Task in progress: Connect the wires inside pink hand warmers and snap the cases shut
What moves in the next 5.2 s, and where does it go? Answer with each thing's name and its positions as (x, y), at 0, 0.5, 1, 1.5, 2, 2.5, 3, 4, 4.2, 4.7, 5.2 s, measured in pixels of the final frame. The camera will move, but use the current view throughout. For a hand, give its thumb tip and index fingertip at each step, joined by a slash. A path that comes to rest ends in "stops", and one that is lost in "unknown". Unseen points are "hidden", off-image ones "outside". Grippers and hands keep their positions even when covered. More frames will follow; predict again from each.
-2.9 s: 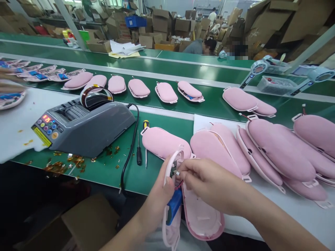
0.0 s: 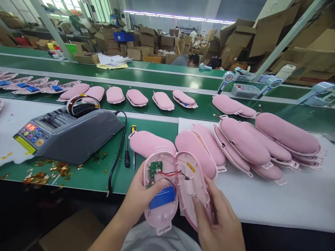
pink hand warmer: (177, 192) (161, 187) (158, 183) (163, 176) (160, 173) (157, 179) (157, 176) (155, 188) (171, 209) (165, 224) (191, 198)
left hand: (165, 173)/(160, 158) (149, 170)/(157, 151) (146, 175)/(162, 165) (154, 164)/(150, 138) (152, 167)/(153, 147) (149, 168)/(151, 152) (158, 173)/(148, 147) (156, 216)/(165, 163) (174, 230)/(180, 167) (171, 185)/(197, 169) (168, 204)/(181, 191)
right hand: (198, 199)/(200, 179) (165, 221)/(175, 188) (172, 203)/(178, 179) (170, 182)/(174, 164) (163, 177)/(165, 161) (161, 179)/(165, 161) (162, 178)/(162, 165) unknown

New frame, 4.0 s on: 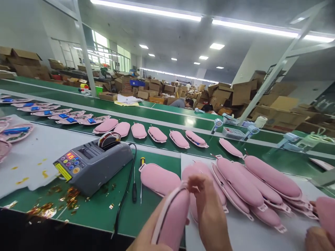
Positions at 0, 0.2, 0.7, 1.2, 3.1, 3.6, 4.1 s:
pink hand warmer: (172, 220) (190, 239) (188, 249) (204, 232) outside (195, 135) (183, 132)
pink hand warmer: (179, 139) (179, 139) (179, 139) (179, 139) (179, 139) (175, 128) (172, 119)
left hand: (176, 244)/(177, 196) outside/(189, 201) (191, 210)/(205, 203) (182, 240)/(192, 226) (163, 240)/(175, 230) unknown

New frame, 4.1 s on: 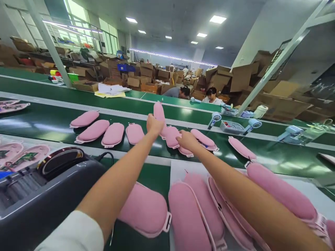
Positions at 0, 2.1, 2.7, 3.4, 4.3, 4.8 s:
pink hand warmer: (173, 137) (175, 163) stops
pink hand warmer: (144, 209) (137, 250) outside outside outside outside
pink hand warmer: (160, 117) (212, 205) stops
left hand: (163, 117)/(158, 114) outside/(135, 220) outside/(140, 242) outside outside/(131, 228) outside/(132, 230)
right hand: (174, 142)/(177, 140) (182, 229)/(187, 198) outside/(168, 233) outside (144, 249)/(139, 247) (140, 243)/outside

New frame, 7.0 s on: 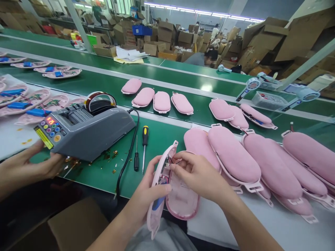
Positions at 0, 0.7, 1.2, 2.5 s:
pink hand warmer: (172, 188) (169, 187) (177, 191) (184, 192)
left hand: (172, 184)/(165, 156) (168, 177)/(164, 155) (157, 178)/(171, 177) (182, 192)/(174, 156)
right hand: (173, 164)/(168, 164) (179, 155)/(171, 154) (179, 168)/(183, 177) (183, 175)/(190, 184)

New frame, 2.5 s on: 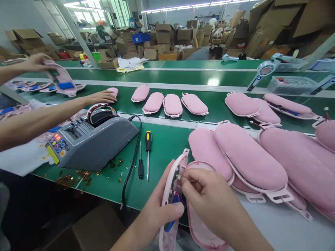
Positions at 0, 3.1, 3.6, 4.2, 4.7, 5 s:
pink hand warmer: (187, 206) (181, 195) (177, 192) (178, 189) (176, 190) (176, 186)
left hand: (184, 206)/(176, 162) (158, 188)/(171, 195) (172, 196)/(180, 171) (164, 171)/(159, 163) (165, 172)/(159, 165) (167, 172)/(161, 166)
right hand: (187, 184)/(194, 196) (203, 202)/(220, 181) (188, 207)/(194, 184) (197, 211)/(196, 186) (193, 216)/(192, 186) (196, 213)/(193, 185)

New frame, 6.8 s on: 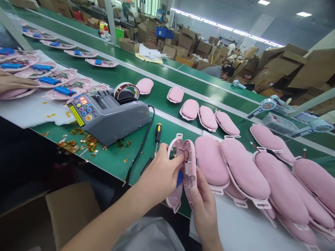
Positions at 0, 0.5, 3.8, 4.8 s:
pink hand warmer: (182, 173) (181, 172) (248, 222) (224, 208)
left hand: (180, 164)/(185, 160) (180, 162)/(186, 160) (278, 178)/(266, 212) (212, 202)/(217, 198)
right hand: (192, 183)/(194, 166) (189, 177)/(189, 161) (307, 196)/(316, 157) (237, 214)/(229, 203)

